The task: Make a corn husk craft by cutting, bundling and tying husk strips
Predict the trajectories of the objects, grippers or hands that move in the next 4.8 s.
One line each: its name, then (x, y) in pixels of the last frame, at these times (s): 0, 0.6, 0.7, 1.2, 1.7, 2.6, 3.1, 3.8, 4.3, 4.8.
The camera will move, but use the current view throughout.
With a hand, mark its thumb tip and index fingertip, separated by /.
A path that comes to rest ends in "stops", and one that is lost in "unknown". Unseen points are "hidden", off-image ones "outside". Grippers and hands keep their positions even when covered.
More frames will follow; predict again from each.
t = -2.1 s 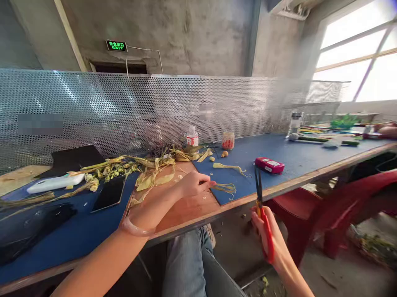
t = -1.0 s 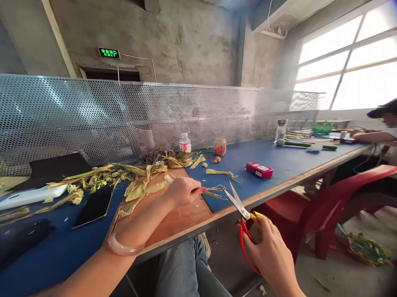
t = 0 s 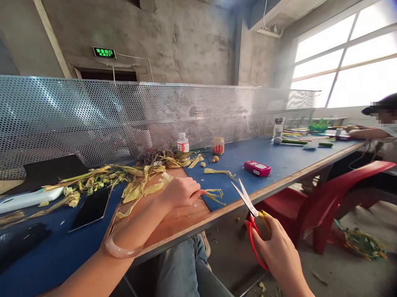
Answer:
red and yellow scissors: (255, 214) (248, 219) (247, 218) (243, 217) (245, 220) (247, 221) (249, 225) (265, 218) (264, 211) (255, 202)
small bundle of corn husk strips: (208, 193) (208, 188) (208, 190) (209, 193) (209, 195) (213, 203) (213, 203) (211, 197) (209, 193) (198, 172)
left hand: (203, 192)/(195, 194) (201, 187)/(196, 192) (202, 188)/(195, 194) (203, 192)/(195, 197) (205, 193)/(194, 199) (207, 199)/(198, 205) (206, 199)/(197, 204) (206, 194)/(196, 202) (206, 191)/(194, 199) (195, 171)/(190, 185)
right hand: (251, 224)/(258, 218) (248, 231)/(252, 219) (246, 229)/(249, 218) (242, 227)/(245, 217) (249, 232)/(249, 222) (247, 235)/(251, 222) (250, 239)/(253, 228) (246, 218)/(243, 213) (245, 202)/(249, 204) (242, 202)/(243, 198)

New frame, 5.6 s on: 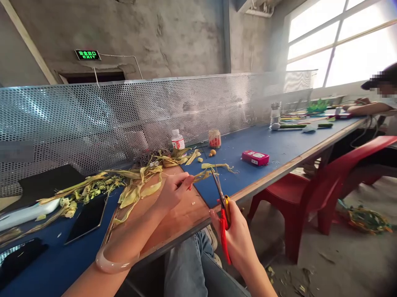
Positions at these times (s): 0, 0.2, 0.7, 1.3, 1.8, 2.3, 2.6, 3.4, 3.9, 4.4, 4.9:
red and yellow scissors: (224, 206) (225, 206) (220, 212) (224, 211) (226, 209) (238, 204) (244, 199) (249, 200) (247, 204) (251, 208) (254, 212)
small bundle of corn husk strips: (197, 177) (197, 177) (193, 172) (200, 180) (200, 179) (199, 178) (194, 175) (202, 187) (206, 192) (210, 198) (210, 198)
left hand: (193, 176)/(188, 192) (194, 176)/(188, 191) (189, 173)/(186, 188) (196, 180)/(190, 194) (196, 180)/(189, 193) (195, 178)/(189, 193) (190, 174)/(185, 190) (200, 184)/(193, 197) (203, 190)/(196, 201) (206, 195)/(197, 203) (206, 195)/(195, 204)
right hand: (212, 213)/(217, 208) (213, 212)/(216, 207) (208, 219)/(207, 217) (214, 212)/(209, 221) (216, 210)/(217, 225) (225, 209)/(235, 212) (234, 204)/(244, 208) (247, 207)/(251, 200) (247, 211)/(249, 203) (255, 215)/(256, 205) (261, 224)/(258, 211)

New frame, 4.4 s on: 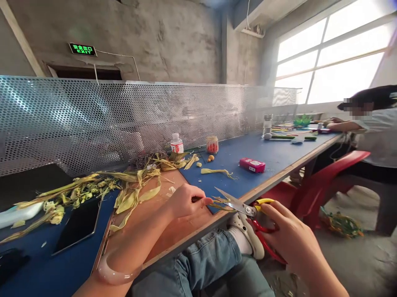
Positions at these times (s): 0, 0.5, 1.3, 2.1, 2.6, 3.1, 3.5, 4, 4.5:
red and yellow scissors: (252, 214) (255, 217) (254, 219) (252, 223) (242, 207) (230, 189) (214, 181) (215, 194) (218, 195)
small bundle of corn husk strips: (215, 203) (215, 203) (217, 208) (216, 207) (209, 191) (172, 166) (168, 172) (171, 181) (174, 184)
left hand: (211, 200)/(200, 209) (211, 201)/(199, 209) (212, 205)/(201, 211) (211, 204)/(202, 211) (206, 190)/(197, 202) (170, 164)/(167, 176) (161, 176)/(162, 186) (168, 180)/(169, 190) (170, 183)/(172, 192)
right hand: (257, 221)/(257, 211) (262, 229)/(259, 217) (256, 229)/(256, 217) (260, 232)/(256, 224) unknown

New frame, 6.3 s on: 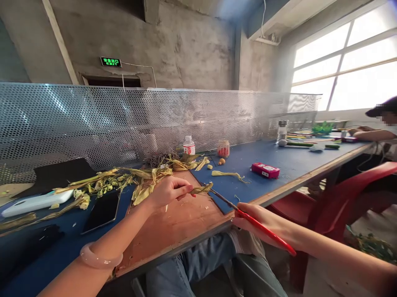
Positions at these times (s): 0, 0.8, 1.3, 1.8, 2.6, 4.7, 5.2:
red and yellow scissors: (243, 214) (243, 215) (245, 214) (258, 219) (277, 227) (250, 222) (249, 222)
small bundle of corn husk strips: (197, 191) (197, 192) (197, 192) (194, 188) (196, 190) (204, 198) (203, 198)
left hand: (193, 186)/(192, 197) (193, 188)/(194, 198) (193, 189)/(193, 200) (190, 186)/(191, 198) (192, 186)/(192, 198) (201, 194)/(198, 207) (201, 194)/(198, 207)
right hand: (232, 220)/(242, 224) (232, 220)/(248, 227) (234, 215)/(251, 226) unknown

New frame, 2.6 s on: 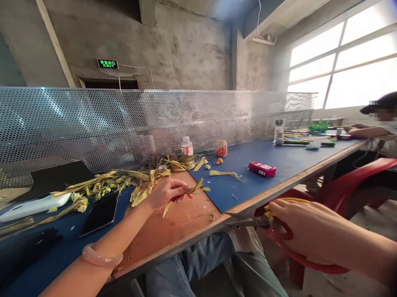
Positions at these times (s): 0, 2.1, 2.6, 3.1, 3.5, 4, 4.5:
red and yellow scissors: (272, 224) (246, 220) (244, 220) (243, 221) (243, 221) (241, 222) hidden
small bundle of corn husk strips: (192, 190) (200, 198) (200, 198) (201, 199) (201, 199) (202, 200) (199, 192)
left hand: (189, 187)/(189, 198) (197, 194)/(195, 207) (197, 194)/(195, 207) (198, 195)/(195, 208) (198, 195)/(197, 207) (199, 197)/(199, 208) (196, 189)/(195, 201)
right hand: (277, 228)/(281, 228) (236, 227)/(247, 232) unknown

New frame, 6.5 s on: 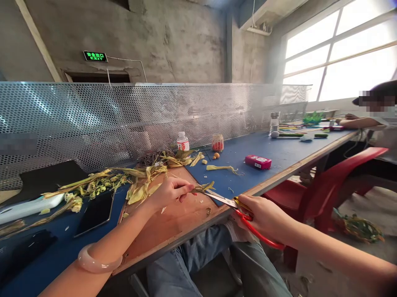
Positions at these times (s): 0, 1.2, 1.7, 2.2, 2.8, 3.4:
red and yellow scissors: (239, 207) (252, 200) (263, 195) (258, 206) (181, 258) (224, 214)
small bundle of corn husk strips: (198, 189) (189, 175) (187, 173) (188, 174) (184, 171) (182, 172)
left hand: (195, 186)/(194, 196) (185, 174)/(188, 182) (184, 173)/(184, 183) (184, 173)/(187, 182) (183, 172)/(182, 183) (179, 171)/(181, 182)
right hand: (235, 214)/(246, 215) (248, 206)/(258, 209) (264, 199)/(274, 204) (265, 209)/(269, 216) (196, 277)/(198, 265) (229, 218)/(235, 224)

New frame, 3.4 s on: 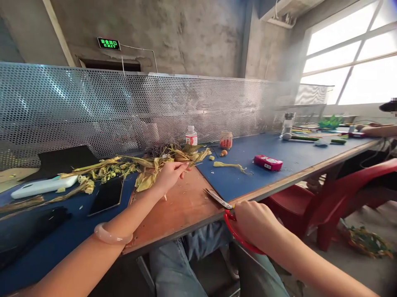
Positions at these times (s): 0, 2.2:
small bundle of corn husk strips: (191, 164) (205, 172)
left hand: (188, 164)/(189, 175) (194, 177)/(199, 171)
right hand: (235, 214)/(242, 220) (226, 214)/(229, 228)

